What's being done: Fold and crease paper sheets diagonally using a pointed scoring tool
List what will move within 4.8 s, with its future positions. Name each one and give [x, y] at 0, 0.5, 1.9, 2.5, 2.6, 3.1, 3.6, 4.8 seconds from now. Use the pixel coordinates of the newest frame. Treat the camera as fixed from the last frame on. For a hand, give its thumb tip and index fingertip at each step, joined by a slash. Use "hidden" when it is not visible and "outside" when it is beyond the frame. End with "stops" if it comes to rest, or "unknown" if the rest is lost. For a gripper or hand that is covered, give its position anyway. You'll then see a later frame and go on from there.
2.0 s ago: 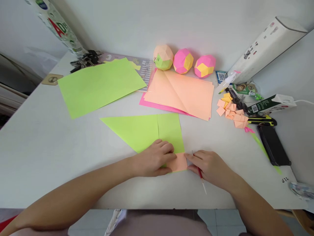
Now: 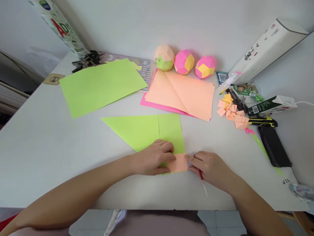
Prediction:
thin red and white pointed scoring pen: [201, 175] [201, 174] [184, 183] [183, 184] [183, 184] [183, 184] [183, 184] [200, 166]
left hand: [169, 169]/[171, 163] [168, 169]/[173, 162] [169, 169]/[173, 159] [169, 170]/[173, 159] [168, 170]/[172, 159] [169, 170]/[172, 159] [169, 170]/[173, 159] [167, 137]/[168, 139]
right hand: [191, 162]/[187, 160] [191, 162]/[186, 160] [173, 175]/[172, 180] [172, 176]/[171, 181] [172, 175]/[172, 181] [172, 175]/[171, 181] [172, 175]/[171, 181] [189, 151]/[181, 152]

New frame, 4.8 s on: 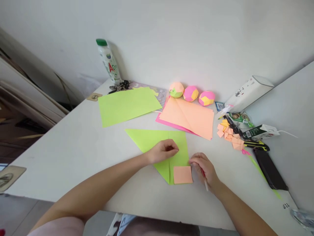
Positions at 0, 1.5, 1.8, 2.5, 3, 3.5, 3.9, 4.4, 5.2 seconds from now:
green paper sheet with diagonal crease: [163, 147] [163, 147] [163, 147] [165, 154] [169, 156] [171, 156] [171, 153] [171, 154] [174, 157]
small peach paper square: [183, 174] [183, 174] [183, 174] [185, 178] [185, 182] [184, 182] [185, 179] [182, 177] [203, 163]
thin red and white pointed scoring pen: [204, 176] [199, 177] [198, 174] [198, 175] [198, 175] [196, 177] [198, 174] [190, 186] [215, 183]
left hand: [176, 149]/[177, 151] [164, 138]/[163, 133] [164, 138]/[162, 134] [157, 139]/[162, 138] [161, 152]/[158, 152] [161, 151]/[158, 151] [154, 149]/[154, 152] [156, 147]/[155, 150] [157, 144]/[156, 147]
right hand: [195, 163]/[188, 163] [193, 171]/[191, 171] [190, 170]/[190, 166] [189, 173]/[190, 169] [187, 184]/[190, 169] [188, 185]/[190, 174] [190, 173]/[191, 168] [181, 196]/[182, 177] [211, 171]/[205, 171]

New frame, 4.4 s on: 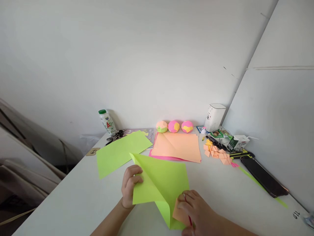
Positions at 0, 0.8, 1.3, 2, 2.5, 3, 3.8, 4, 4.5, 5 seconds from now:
green paper sheet with diagonal crease: [162, 186] [166, 188] [185, 194] [186, 194] [186, 194] [186, 195] [198, 217] [200, 206] stops
small peach paper square: [180, 212] [190, 185] [201, 167] [188, 188] [186, 188] [185, 187] [176, 185] [163, 180] [163, 181] [166, 182]
thin red and white pointed scoring pen: [190, 220] [203, 202] [213, 183] [200, 199] [196, 202] [191, 201] [187, 200] [172, 194] [168, 189] [171, 185]
left hand: [142, 180]/[142, 183] [143, 178]/[144, 181] [158, 182]/[156, 180] [151, 209]/[161, 205] [168, 189]/[170, 185] [171, 186]/[168, 182] [183, 211]/[176, 189] [180, 208]/[174, 193] [171, 204]/[170, 189] [164, 196]/[166, 194]
right hand: outside/[179, 211] [198, 191]/[191, 192] [208, 173]/[204, 171] [193, 190]/[190, 196] [195, 192]/[186, 190] [192, 192]/[186, 192] [184, 189]/[179, 192] [169, 181]/[164, 184] [167, 183]/[165, 188] [173, 182]/[166, 184]

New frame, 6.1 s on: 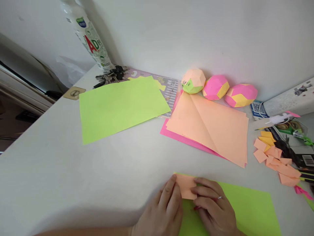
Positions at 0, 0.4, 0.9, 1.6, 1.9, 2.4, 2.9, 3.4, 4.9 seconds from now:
thin red and white pointed scoring pen: [199, 206] [199, 207] [199, 206] [199, 207] [199, 206] [199, 207] [198, 210] [199, 208] [241, 216]
left hand: [174, 206]/[181, 192] [175, 205]/[182, 191] [176, 206]/[181, 191] [173, 200]/[175, 193] [172, 180]/[166, 188] [173, 184]/[169, 191] [175, 186]/[169, 191] [166, 201]/[168, 200] [178, 206]/[190, 195]
right hand: [201, 198]/[194, 204] [200, 197]/[194, 204] [201, 196]/[194, 204] [201, 195]/[195, 204] [200, 196]/[194, 203] [199, 197]/[193, 205] [197, 198]/[193, 208] [198, 197]/[194, 209] [219, 187]/[213, 202]

